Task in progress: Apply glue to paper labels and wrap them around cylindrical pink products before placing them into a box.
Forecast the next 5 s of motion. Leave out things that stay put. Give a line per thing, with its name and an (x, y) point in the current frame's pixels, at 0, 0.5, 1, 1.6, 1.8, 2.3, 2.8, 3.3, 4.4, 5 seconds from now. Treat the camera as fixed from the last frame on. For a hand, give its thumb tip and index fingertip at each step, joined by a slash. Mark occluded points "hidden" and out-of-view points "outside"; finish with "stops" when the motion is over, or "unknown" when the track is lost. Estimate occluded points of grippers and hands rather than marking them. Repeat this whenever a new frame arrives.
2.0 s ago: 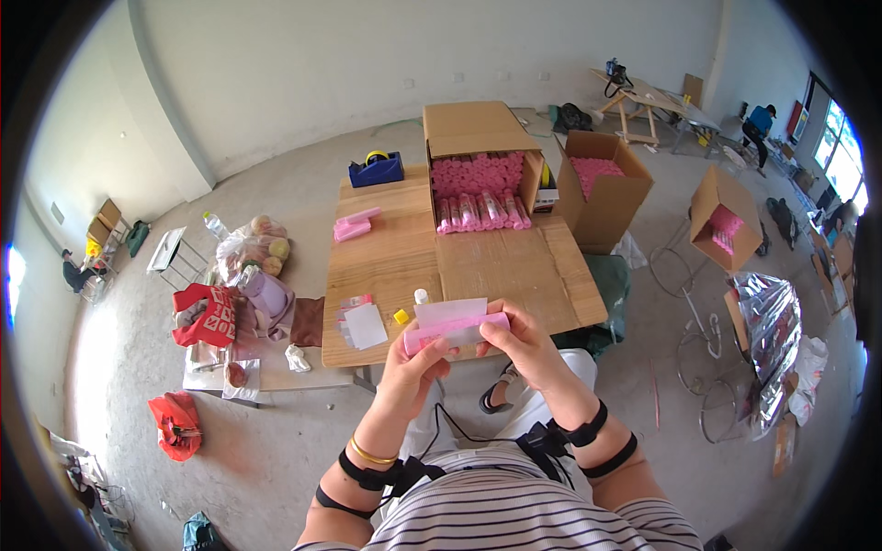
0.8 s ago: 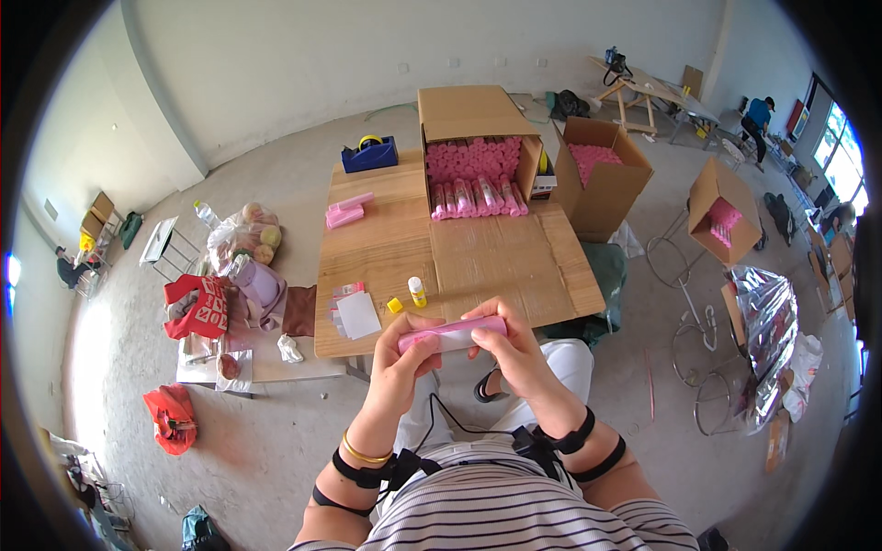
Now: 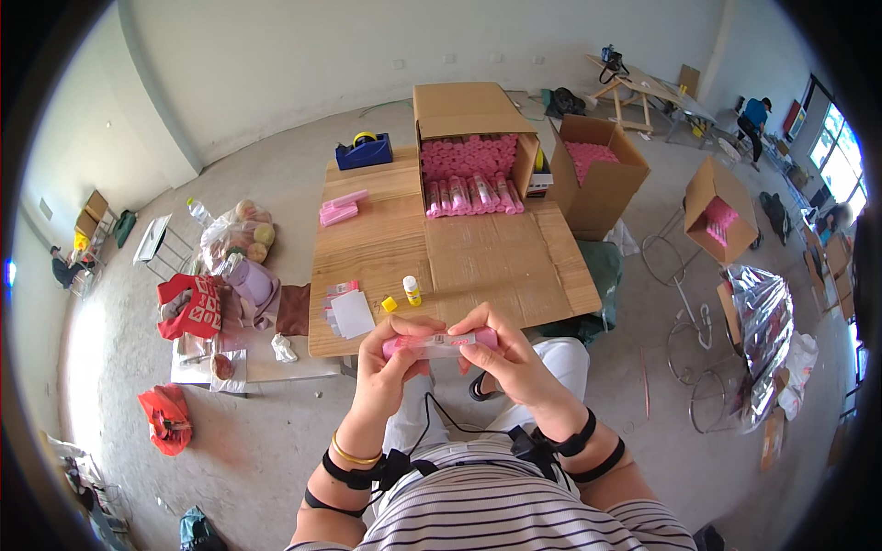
pink tube with paper label: (441, 343) (447, 343) (458, 341) (457, 349) (456, 349) (457, 351) (449, 355) (448, 357) (377, 323) (369, 329)
left hand: (418, 340)/(425, 336) (425, 341)/(430, 333) (437, 337)/(442, 333) (452, 364)/(447, 352) (452, 364)/(447, 352) (443, 359)/(442, 353) (441, 359)/(434, 345) (433, 354)/(424, 344) (357, 309)/(378, 314) (351, 312)/(383, 312)
right hand: (466, 346)/(456, 334) (466, 344)/(460, 333) (484, 335)/(476, 332) (494, 344)/(483, 340) (496, 340)/(484, 339) (476, 363)/(475, 344) (471, 367)/(469, 339) (463, 375)/(448, 339) (430, 347)/(432, 340) (407, 296)/(406, 290)

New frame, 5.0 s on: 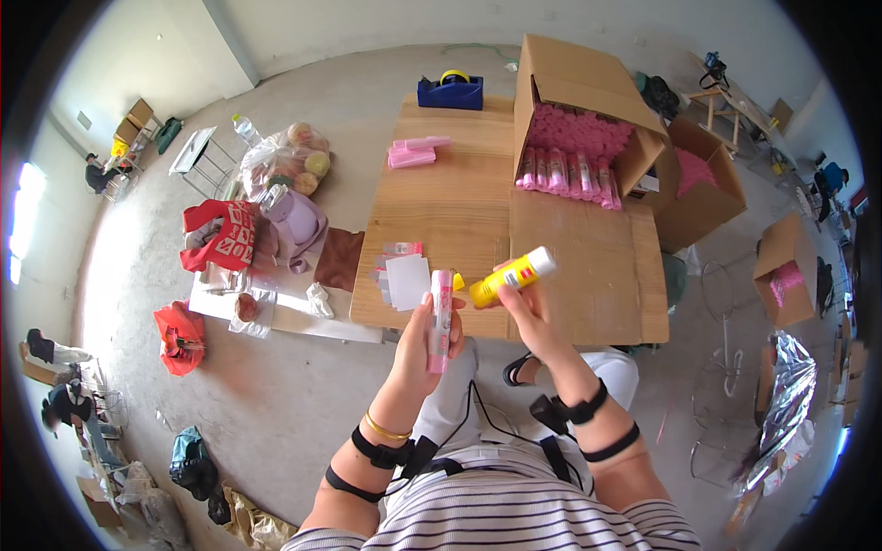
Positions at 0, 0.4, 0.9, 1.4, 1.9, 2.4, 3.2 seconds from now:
pink tube with paper label: (440, 321) (476, 328) (489, 357) (474, 321) (475, 337) (463, 320) (519, 320)
yellow glue stick: (511, 275) (506, 359) (549, 352) (515, 365) (542, 275) (500, 280) (495, 275)
left hand: (422, 297)/(461, 304) (461, 310)/(488, 308) (478, 327)/(512, 326) (457, 303)/(489, 297) (468, 320)/(496, 311) (447, 302)/(489, 295) (518, 356)/(505, 292)
right hand: (494, 292)/(492, 281) (489, 370)/(491, 336) (524, 357)/(542, 324) (485, 374)/(503, 343) (515, 286)/(530, 258) (491, 289)/(499, 278) (523, 339)/(515, 323)

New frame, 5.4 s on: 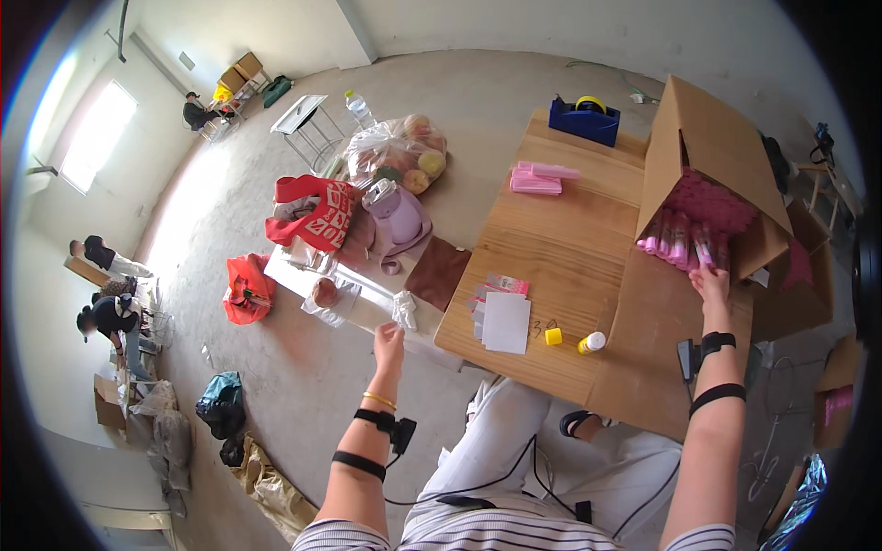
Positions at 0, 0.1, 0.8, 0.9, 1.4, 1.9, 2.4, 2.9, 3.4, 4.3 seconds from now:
crumpled white tissue: (404, 309) (402, 308) (428, 311) (440, 320) (644, 483) (690, 548) hidden hidden hidden outside
left hand: (408, 331)/(400, 324) (398, 320)/(385, 315) (422, 308)/(415, 309) (433, 315)/(425, 314) (607, 450)/(608, 427) (657, 501)/(659, 495) outside/(697, 540) unknown
right hand: (701, 262)/(703, 264) (699, 265)/(703, 265) (687, 349)/(677, 346) (672, 357)/(662, 354) (622, 453)/(619, 441) (681, 513)/(694, 493) outside unknown

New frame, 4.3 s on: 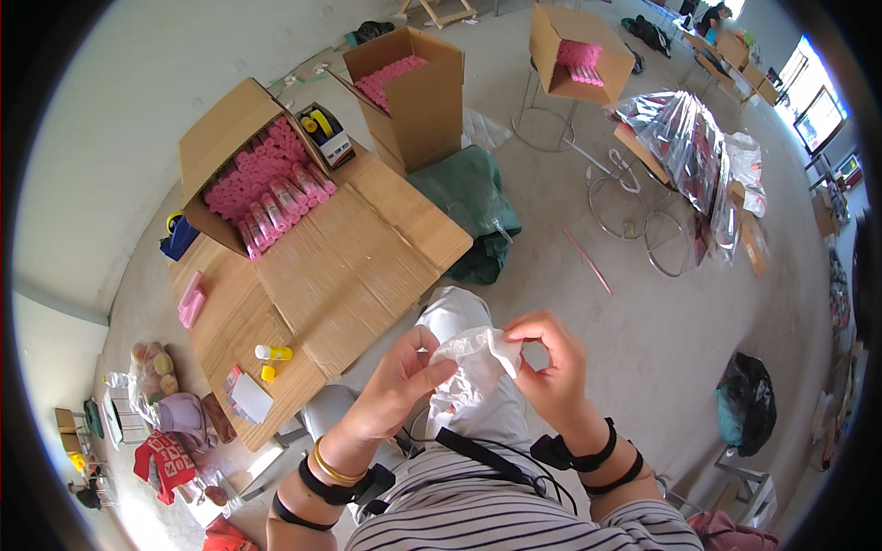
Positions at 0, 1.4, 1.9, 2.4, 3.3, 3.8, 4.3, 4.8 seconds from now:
crumpled white tissue: (471, 369) (259, 443) (251, 453) (255, 480) (259, 454) (254, 448) (248, 454) (241, 460)
left hand: (452, 364)/(445, 356) (259, 450)/(253, 434) (244, 456)/(240, 451) (255, 481)/(245, 478) (267, 457)/(258, 459) (262, 452)/(253, 452) (239, 442)/(222, 431) (225, 420)/(234, 387)
right hand: (506, 352)/(511, 337) (402, 389)/(398, 384) (402, 380)/(404, 376) (415, 364)/(412, 363) (383, 376)/(381, 374) (384, 385)/(383, 381) (361, 374)/(368, 373) (271, 427)/(254, 403)

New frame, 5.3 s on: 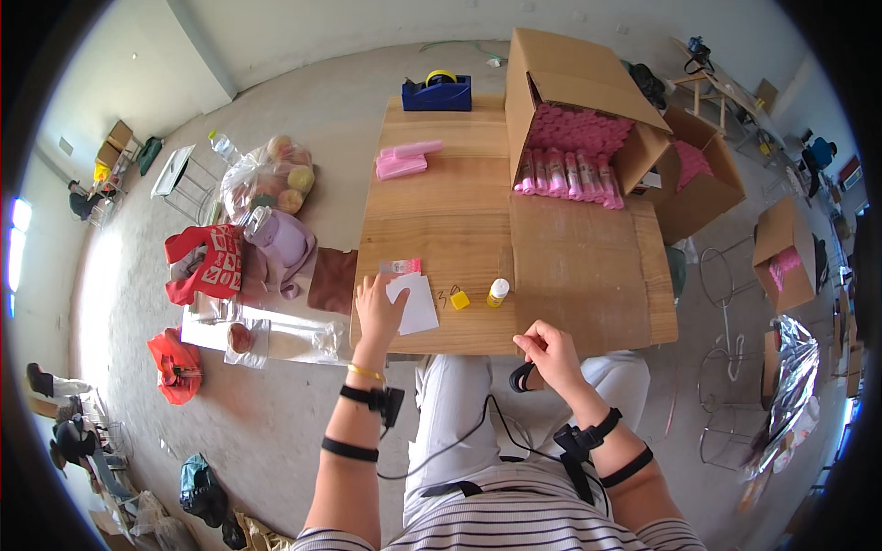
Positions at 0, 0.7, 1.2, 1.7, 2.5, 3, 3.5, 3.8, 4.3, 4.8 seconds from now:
stack of white-backed paper labels: (415, 303) (415, 303) (417, 302) (424, 312) (423, 313) (433, 289) (419, 290) (460, 302) (517, 316) (542, 328)
left hand: (405, 291)/(396, 282) (382, 310)/(367, 291) (394, 309)/(380, 311) (403, 303)/(398, 307) (404, 302)/(400, 305) (410, 288)/(417, 296) (383, 306)/(406, 291) (440, 307)/(423, 286) (484, 304)/(501, 294) (532, 322)/(539, 307)
right hand: (517, 337)/(525, 346) (479, 369)/(480, 360) (423, 354)/(413, 303) (438, 351)/(427, 302) (436, 342)/(423, 298) (452, 314)/(441, 290) (439, 315)/(428, 287) (493, 321)/(479, 307) (541, 372)/(532, 333) (522, 407)/(544, 343)

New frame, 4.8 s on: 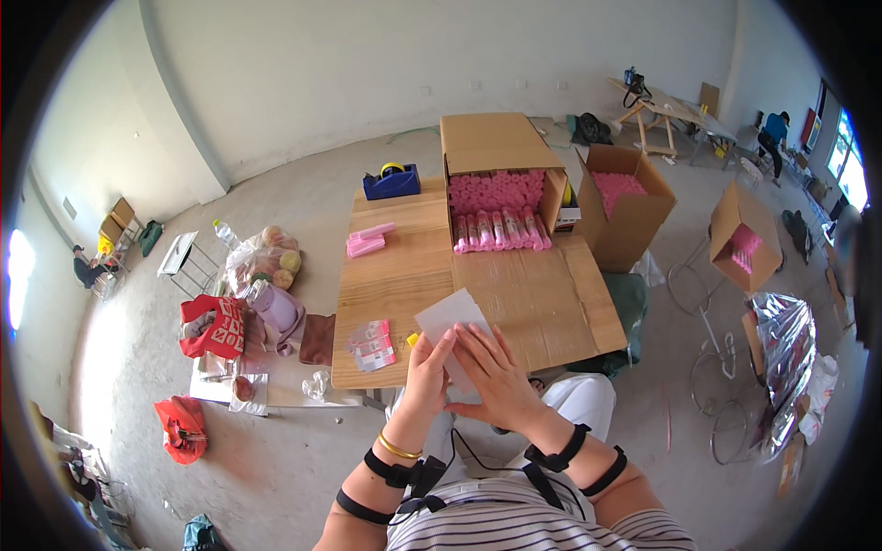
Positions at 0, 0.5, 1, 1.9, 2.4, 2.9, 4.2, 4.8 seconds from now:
stack of white-backed paper labels: (453, 333) (475, 355) (477, 357) (474, 355) (473, 355) (476, 360) (481, 387) (488, 392)
left hand: (444, 330)/(453, 321) (463, 347)/(474, 334) (470, 351)/(480, 340) (464, 346)/(473, 336) (465, 350)/(473, 337) (472, 357)/(477, 342) (475, 379)/(480, 371) (482, 384)/(487, 379)
right hand: (453, 402)/(454, 342) (496, 332)/(499, 318) (497, 334)/(503, 334) (491, 344)/(508, 344) (496, 335)/(508, 333) (490, 336)/(497, 332) (494, 377)/(496, 375) (502, 378)/(504, 383)

